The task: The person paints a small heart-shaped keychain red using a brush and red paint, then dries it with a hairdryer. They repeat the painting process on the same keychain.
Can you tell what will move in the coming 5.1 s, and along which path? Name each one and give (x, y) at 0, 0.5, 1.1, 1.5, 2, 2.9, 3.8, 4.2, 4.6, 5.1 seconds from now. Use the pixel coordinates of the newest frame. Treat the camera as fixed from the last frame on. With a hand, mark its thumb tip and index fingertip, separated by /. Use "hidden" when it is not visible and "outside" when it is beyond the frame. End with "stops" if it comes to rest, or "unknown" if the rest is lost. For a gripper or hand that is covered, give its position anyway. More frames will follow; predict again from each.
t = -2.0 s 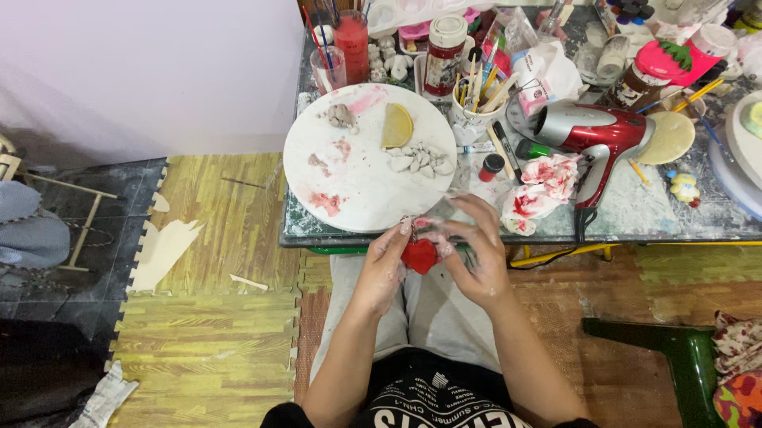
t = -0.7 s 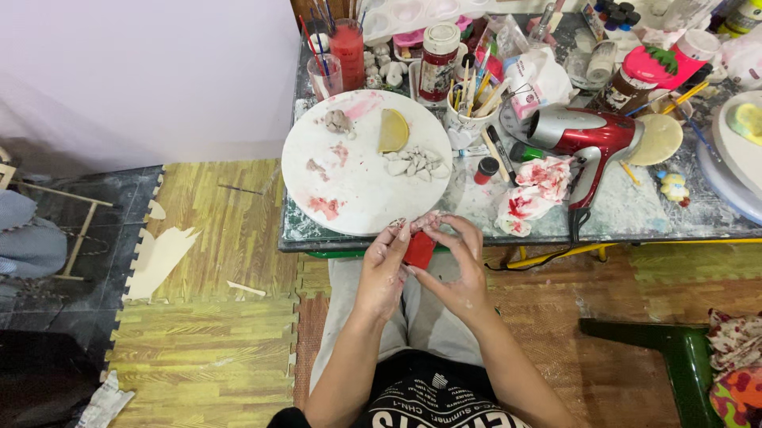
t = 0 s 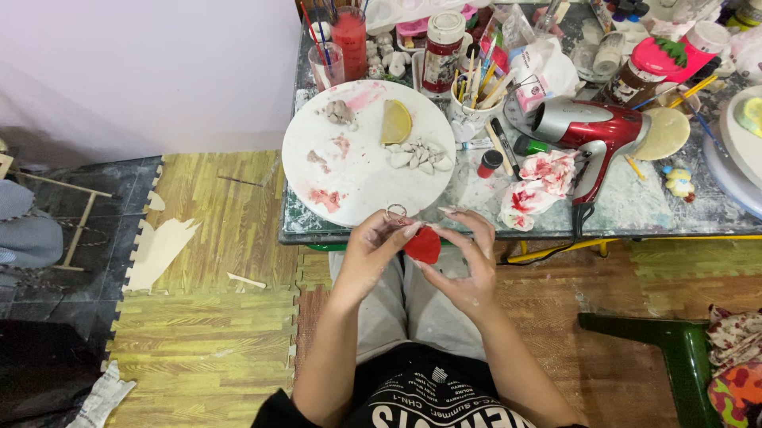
left hand: (408, 230)/(411, 226) (410, 231)/(412, 220) (414, 230)/(415, 219) (412, 234)/(415, 218) (413, 235)/(419, 215) (408, 236)/(418, 218) (401, 228)/(414, 216) (394, 223)/(412, 207) (398, 232)/(421, 216) (397, 239)/(407, 204)

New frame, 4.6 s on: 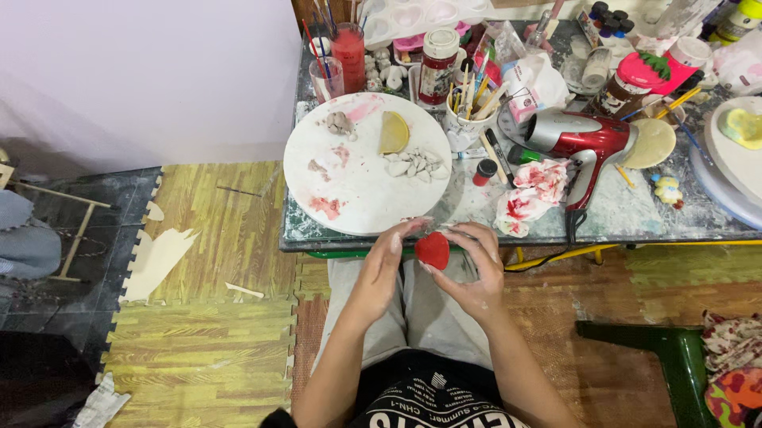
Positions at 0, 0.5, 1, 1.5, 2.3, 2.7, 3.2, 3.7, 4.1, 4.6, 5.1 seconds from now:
red heart keychain: (432, 250) (429, 246) (423, 248) (418, 246) (419, 246) (417, 248) stops
left hand: (396, 238)/(418, 222) (395, 245)/(405, 211) (382, 254)/(390, 220) (409, 264)/(401, 231) (406, 255)/(401, 234) (405, 252)/(402, 230) (404, 245)/(413, 238) (401, 244)/(411, 237) (400, 245)/(411, 238) (400, 243)/(406, 233) (398, 240)/(423, 233)
right hand: (431, 266)/(445, 235) (428, 268)/(439, 229) (421, 270)/(430, 228) (419, 270)/(431, 225) (422, 273)/(430, 229) (418, 271)/(435, 237) (416, 285)/(429, 247) (432, 297)/(440, 267) (437, 298)/(445, 281) (418, 287)/(449, 246) (411, 282)/(436, 232)

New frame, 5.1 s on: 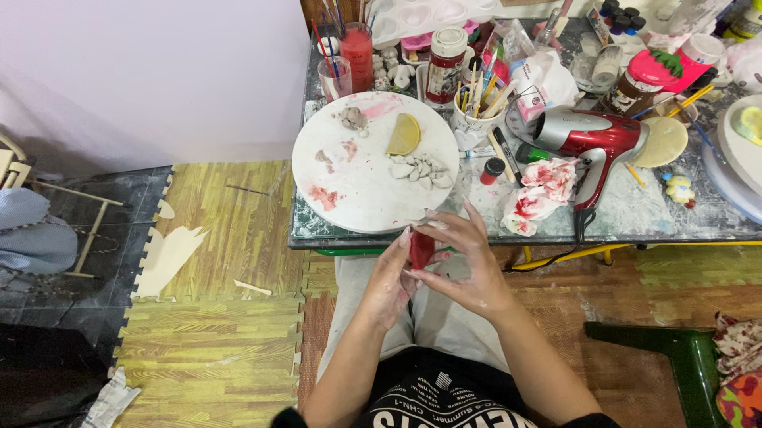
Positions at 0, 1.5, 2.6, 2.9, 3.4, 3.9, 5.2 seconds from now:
red heart keychain: (420, 248) (403, 233) (395, 215) (393, 206) (393, 190) (387, 204) (397, 205)
left hand: (402, 236)/(427, 229) (382, 230)/(407, 207) (365, 195)/(381, 180) (368, 190)/(373, 168) (385, 202)/(387, 180) (367, 183)/(373, 172) (429, 251)/(441, 233)
right hand: (414, 277)/(440, 226) (423, 267)/(455, 221) (396, 238)/(422, 190) (398, 228)/(413, 182) (398, 212)/(421, 161) (392, 226)/(403, 184) (488, 184)/(502, 153)

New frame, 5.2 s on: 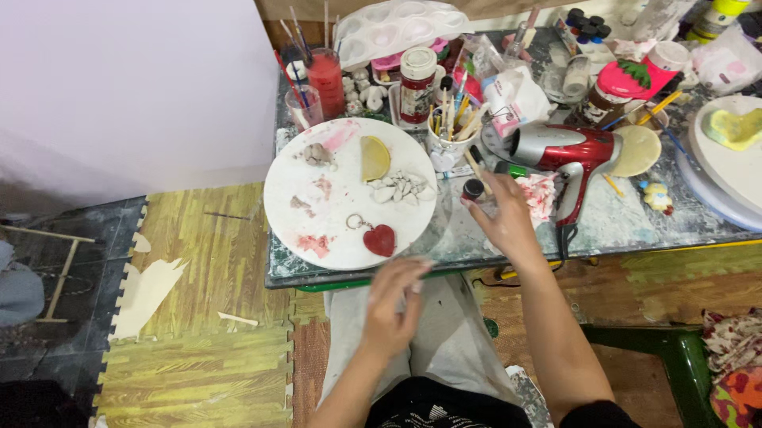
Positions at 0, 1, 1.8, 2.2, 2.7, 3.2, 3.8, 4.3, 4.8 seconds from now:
small red paint jar: (469, 197) (415, 292) (395, 297) (381, 284) (333, 274) (298, 235) (270, 230) (279, 226) (282, 224)
black paint jar cap: (473, 188) (433, 286) (412, 299) (458, 278) (454, 215) (444, 214) stops
blue-handled paintbrush: (298, 89) (298, 89) (298, 89) (298, 89) (298, 89) (298, 89) (303, 84) (299, 55) (305, 48)
left hand: (414, 284)/(425, 265) (399, 264)/(424, 295) (378, 271)/(396, 296) (367, 265)/(378, 300) (311, 258)/(347, 283) (267, 235)/(320, 245) (239, 230)/(294, 236) (249, 225)/(300, 232) (252, 224)/(302, 227)
right hand: (471, 205)/(483, 173) (417, 292)/(423, 271) (415, 316)/(408, 282) (459, 289)/(458, 262) (453, 228)/(465, 189) (460, 186)/(462, 164) (298, 78)/(309, 70) (293, 38)/(308, 38) (305, 32)/(311, 30)

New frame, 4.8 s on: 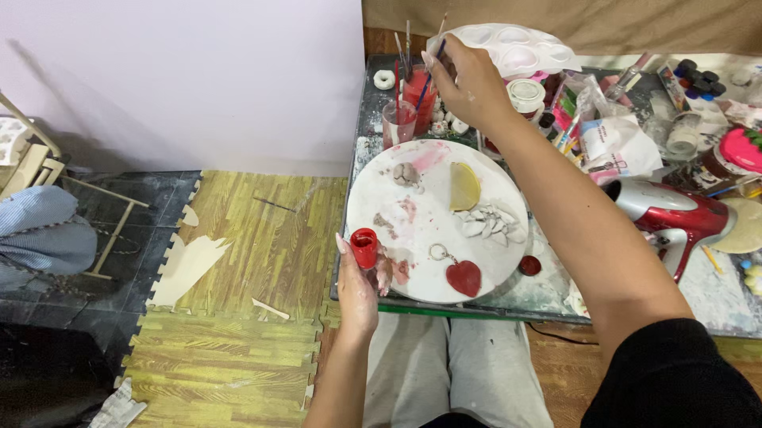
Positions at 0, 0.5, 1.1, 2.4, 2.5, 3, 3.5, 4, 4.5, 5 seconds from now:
small red paint jar: (364, 247) (388, 267) (545, 299) (529, 291) (530, 293) (529, 292) (505, 316) (474, 325) (459, 316) (419, 295)
blue-handled paintbrush: (429, 76) (655, 130) (669, 295) (631, 314) (615, 313) (676, 311) (733, 401) outside (624, 383) (554, 332)
left hand: (335, 242)/(380, 253) (363, 264)/(408, 275) (524, 289)/(553, 288) (514, 288)/(540, 281) (515, 289)/(539, 280) (512, 288)/(538, 278) (480, 305)/(506, 315) (444, 306)/(473, 316) (429, 299)/(459, 309) (392, 290)/(425, 289)
right hand: (428, 59)/(433, 57) (709, 117)/(715, 123) (683, 292)/(683, 299) (632, 318)/(630, 315) (626, 314)/(623, 316) (707, 311)/(696, 318) outside outside/(634, 406) (692, 380)/(670, 377) (585, 331)/(577, 326)

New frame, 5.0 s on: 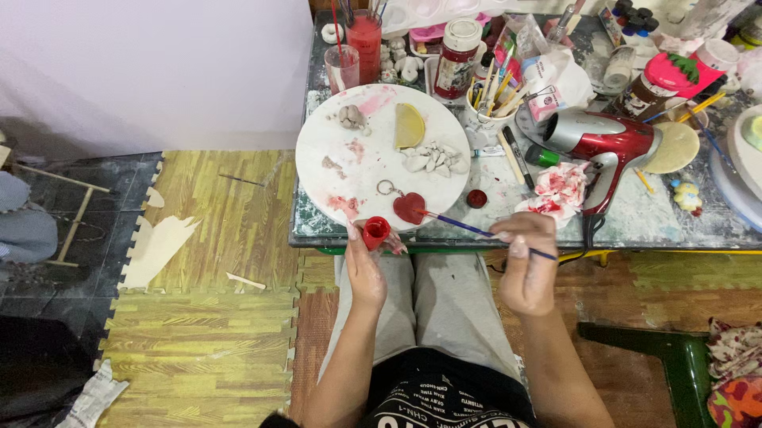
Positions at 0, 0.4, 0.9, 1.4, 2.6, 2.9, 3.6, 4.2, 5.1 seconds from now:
blue-handled paintbrush: (482, 232) (474, 238) (458, 230) (460, 233) (463, 227) (460, 227) (464, 221) (473, 222) (488, 232)
right hand: (517, 237)/(512, 236) (498, 241)/(491, 240) (487, 239)/(480, 242) (484, 234)/(478, 234) (484, 231)/(480, 231) (486, 233)/(481, 232) (492, 228)/(486, 231) (496, 227)/(491, 229) (509, 230)/(497, 232)

